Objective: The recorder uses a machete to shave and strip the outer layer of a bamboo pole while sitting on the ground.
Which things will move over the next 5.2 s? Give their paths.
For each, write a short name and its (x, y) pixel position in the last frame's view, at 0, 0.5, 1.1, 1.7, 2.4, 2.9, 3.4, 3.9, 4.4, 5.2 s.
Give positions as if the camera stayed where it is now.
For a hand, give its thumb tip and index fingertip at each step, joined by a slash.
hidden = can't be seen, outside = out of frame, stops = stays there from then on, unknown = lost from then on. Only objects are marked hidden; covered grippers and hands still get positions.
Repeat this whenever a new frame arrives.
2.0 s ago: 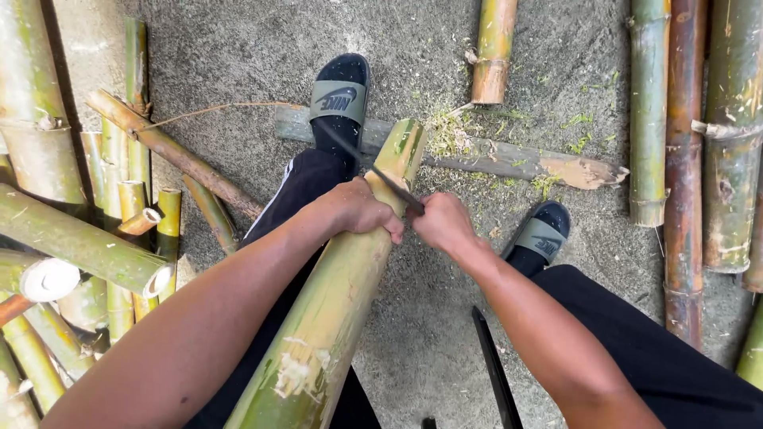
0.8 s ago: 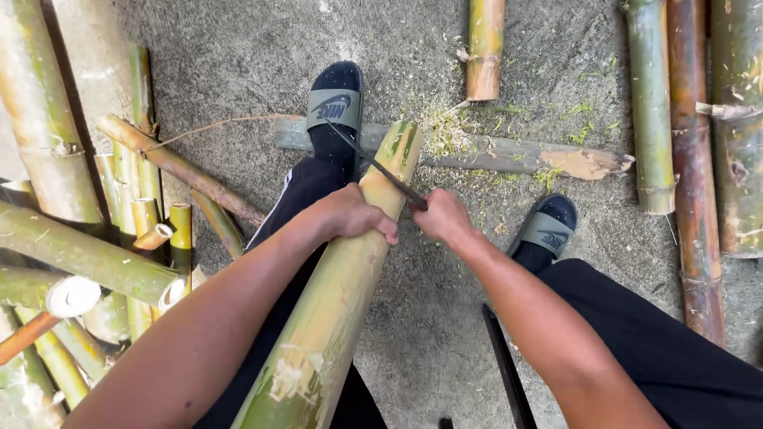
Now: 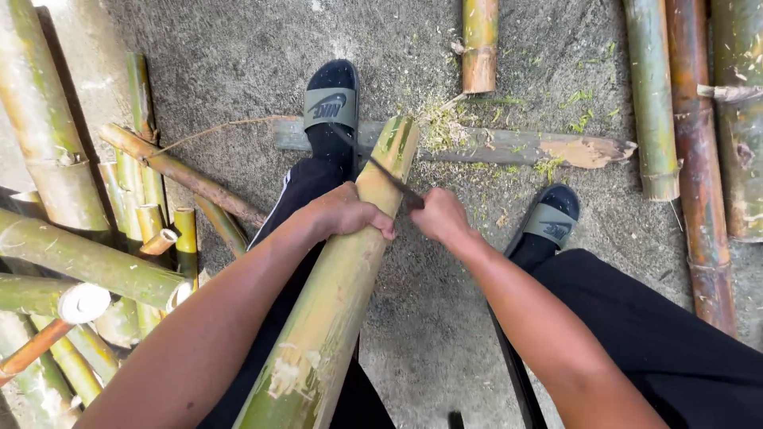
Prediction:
thick scraped green bamboo pole: (335, 290) (339, 290) (342, 289) (345, 285) (339, 278) (341, 276) (340, 276) (341, 275) (335, 274) (345, 274)
machete with black handle: (410, 195) (405, 212) (409, 209) (412, 204) (400, 206) (400, 205) (402, 213) (399, 214) (402, 210) (410, 203)

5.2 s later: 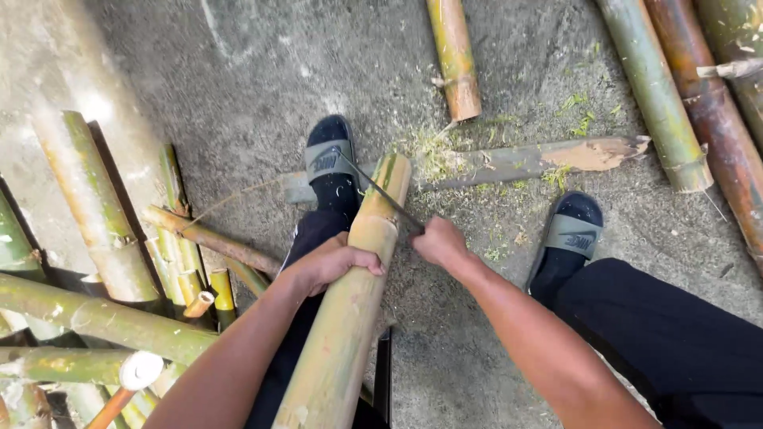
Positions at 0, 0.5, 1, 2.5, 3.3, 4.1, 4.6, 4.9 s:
machete with black handle: (415, 223) (408, 219) (404, 234) (403, 232) (404, 220) (402, 224) (405, 231) (405, 225)
right hand: (412, 234)/(421, 235) (404, 243)/(414, 243) (403, 257)/(411, 257) (401, 244)/(406, 245) (399, 233)/(403, 244) (399, 236)/(407, 242) (404, 242)/(410, 242) (404, 243)/(410, 242)

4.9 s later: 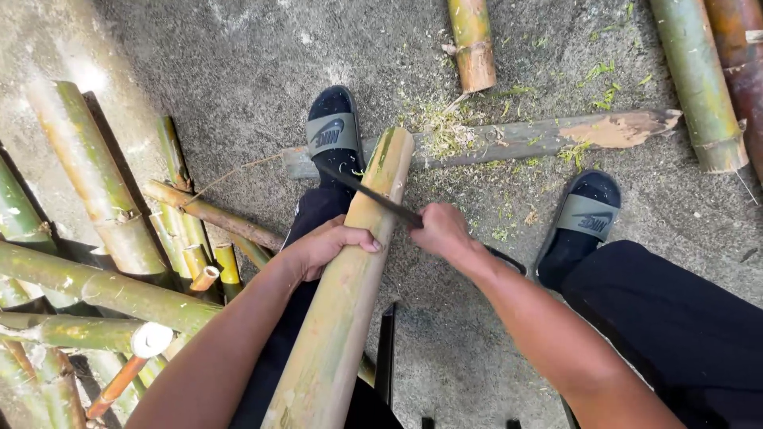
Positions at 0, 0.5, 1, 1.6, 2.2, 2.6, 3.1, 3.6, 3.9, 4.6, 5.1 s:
thick scraped green bamboo pole: (345, 293) (348, 300) (350, 299) (351, 303) (355, 299) (365, 303) (357, 301) (343, 322) (342, 330) (347, 324) (347, 318)
machete with black handle: (412, 218) (408, 234) (413, 233) (414, 233) (421, 215) (433, 201) (427, 216) (459, 213) (482, 224) (430, 235) (430, 219)
left hand: (375, 252)/(381, 241) (378, 261)/(382, 239) (384, 262)/(374, 238) (386, 265)/(371, 234) (392, 272)/(357, 242) (396, 275)/(358, 240) (395, 275)/(356, 240) (393, 289)/(353, 245) (384, 294)/(344, 228) (388, 287)/(350, 227) (389, 286)/(347, 221)
right hand: (411, 237)/(417, 236) (412, 242)/(414, 240) (419, 239)/(423, 237) (417, 241)/(420, 238) (425, 234)/(431, 235) (433, 216)/(445, 216) (429, 228)/(440, 228) (447, 226)/(465, 242) (462, 227)/(472, 242) (423, 236)/(431, 239) (428, 220)/(434, 224)

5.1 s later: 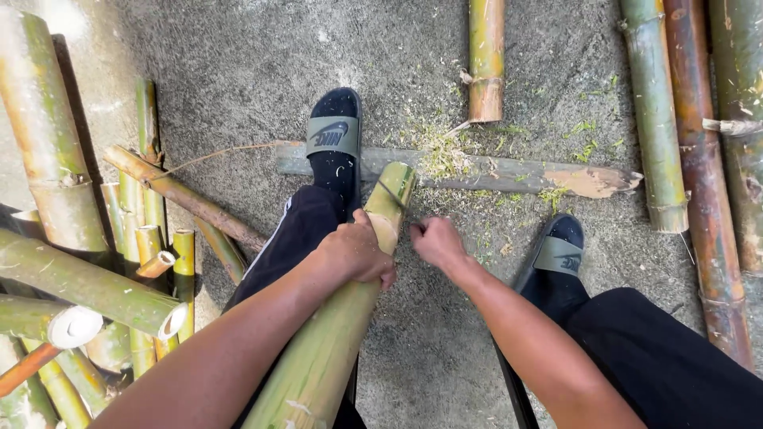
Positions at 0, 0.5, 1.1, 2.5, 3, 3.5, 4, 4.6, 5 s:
thick scraped green bamboo pole: (337, 312) (340, 308) (342, 308) (337, 309) (338, 307) (338, 303) (346, 294) (344, 287) (341, 288)
machete with black handle: (416, 224) (426, 212) (422, 218) (434, 227) (428, 230) (419, 234) (432, 224) (425, 231) (419, 221)
left hand: (385, 284)/(346, 214) (383, 285)/(345, 213) (384, 287)/(348, 210) (389, 276)/(348, 210) (385, 280)/(351, 214) (386, 280)/(347, 205) (387, 279)/(352, 206) (386, 267)/(355, 190) (383, 271)/(354, 193)
right hand: (415, 225)/(418, 229) (418, 221)/(422, 223) (417, 224)/(424, 230) (418, 249)/(428, 248) (421, 240)/(428, 250) (413, 240)/(418, 246) (423, 235)/(433, 240) (419, 235)/(428, 242) (411, 228)/(419, 235)

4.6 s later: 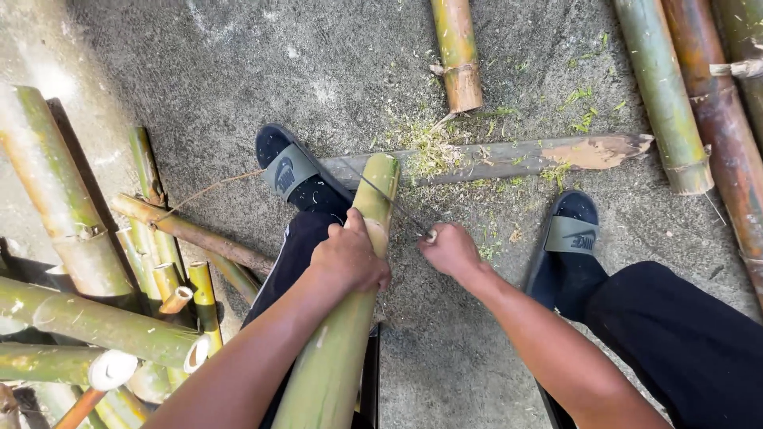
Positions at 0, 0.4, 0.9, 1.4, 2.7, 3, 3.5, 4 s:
machete with black handle: (427, 234) (419, 224) (426, 213) (422, 223) (433, 210) (429, 217) (433, 212) (430, 217)
right hand: (421, 238)/(431, 244) (411, 232)/(421, 238) (425, 222)/(433, 231) (414, 226)/(422, 227) (430, 226)/(438, 236) (426, 222)/(433, 229) (426, 223)/(432, 234) (420, 226)/(428, 234)

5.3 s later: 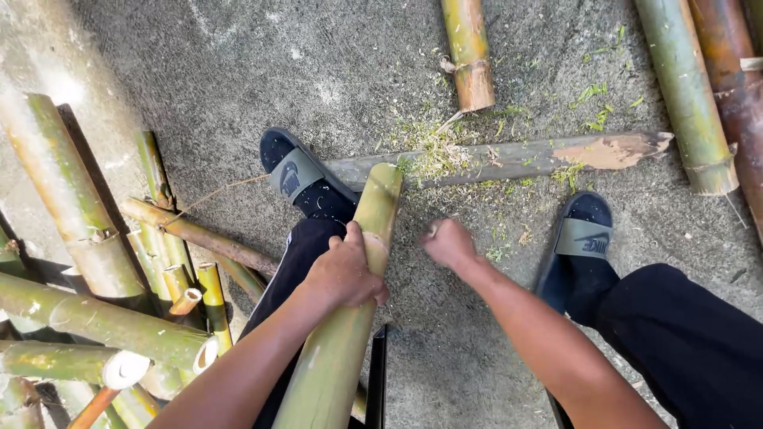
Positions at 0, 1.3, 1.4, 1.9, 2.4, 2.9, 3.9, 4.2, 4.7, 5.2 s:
thick scraped green bamboo pole: (345, 312) (352, 323) (351, 316) (354, 315) (350, 313) (348, 314) (348, 315) (352, 314) (339, 312) (333, 323)
machete with black handle: (429, 230) (439, 222) (439, 214) (443, 208) (435, 216) (430, 233) (436, 225) (436, 225) (449, 230) (437, 251)
left hand: (384, 299)/(344, 220) (386, 307)/(354, 230) (387, 305)/(352, 229) (388, 303)/(355, 225) (385, 302)/(352, 228) (386, 303)/(349, 223) (383, 302)/(343, 221) (384, 301)/(345, 221) (377, 281)/(338, 219) (371, 287)/(362, 252)
right hand: (431, 233)/(434, 242) (427, 231)/(433, 235) (432, 226)/(442, 236) (438, 221)/(447, 223) (428, 238)/(432, 246) (427, 239)/(432, 243) (426, 232)/(434, 241) (428, 233)/(433, 242) (441, 238)/(444, 249) (434, 261)/(440, 265)

